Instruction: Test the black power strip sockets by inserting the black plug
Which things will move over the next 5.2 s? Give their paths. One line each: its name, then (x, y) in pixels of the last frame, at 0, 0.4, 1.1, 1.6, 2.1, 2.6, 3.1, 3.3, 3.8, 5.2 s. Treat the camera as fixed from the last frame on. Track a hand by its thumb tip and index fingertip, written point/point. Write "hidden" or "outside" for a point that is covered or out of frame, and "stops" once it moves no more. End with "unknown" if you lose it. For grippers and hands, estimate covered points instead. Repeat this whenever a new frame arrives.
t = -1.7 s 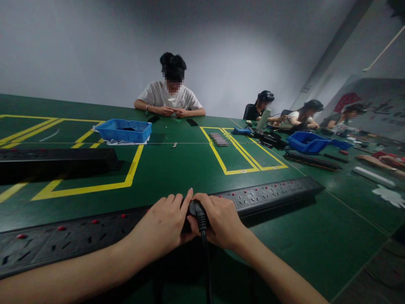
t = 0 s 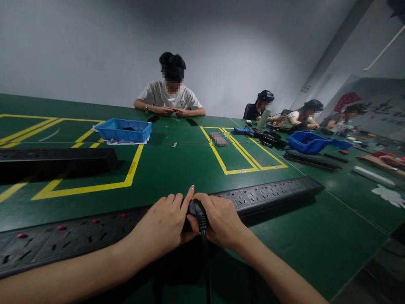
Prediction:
black plug with cord: (198, 210) (199, 211) (216, 198) (231, 194) (220, 202) (215, 203) (217, 204) (215, 206) (214, 207) (188, 212)
left hand: (192, 223)/(195, 189) (193, 223)/(195, 189) (198, 225)/(195, 189) (199, 227)/(196, 188) (199, 226)/(196, 189) (198, 226)/(195, 189) (198, 226)/(195, 189) (198, 227)/(196, 189) (196, 226)/(195, 190) (176, 227)/(186, 198)
right hand: (194, 217)/(194, 201) (195, 216)/(195, 202) (208, 202)/(210, 188) (226, 196)/(224, 187) (214, 207)/(213, 196) (210, 204)/(212, 196) (207, 203)/(211, 198) (207, 206)/(211, 202) (207, 207)/(210, 202) (184, 219)/(185, 198)

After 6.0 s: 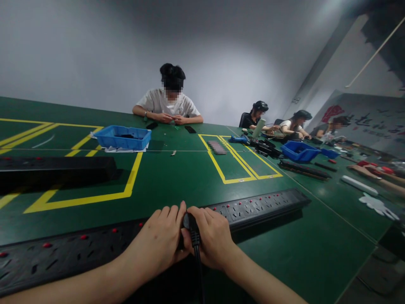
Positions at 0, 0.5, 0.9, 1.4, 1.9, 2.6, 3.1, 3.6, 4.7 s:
right hand: (192, 234)/(187, 213) (190, 233)/(187, 213) (185, 228)/(187, 210) (185, 229)/(186, 214) (186, 230)/(186, 214) (188, 231)/(187, 214) (185, 230)/(187, 214) (183, 233)/(187, 213) (185, 230)/(187, 211)

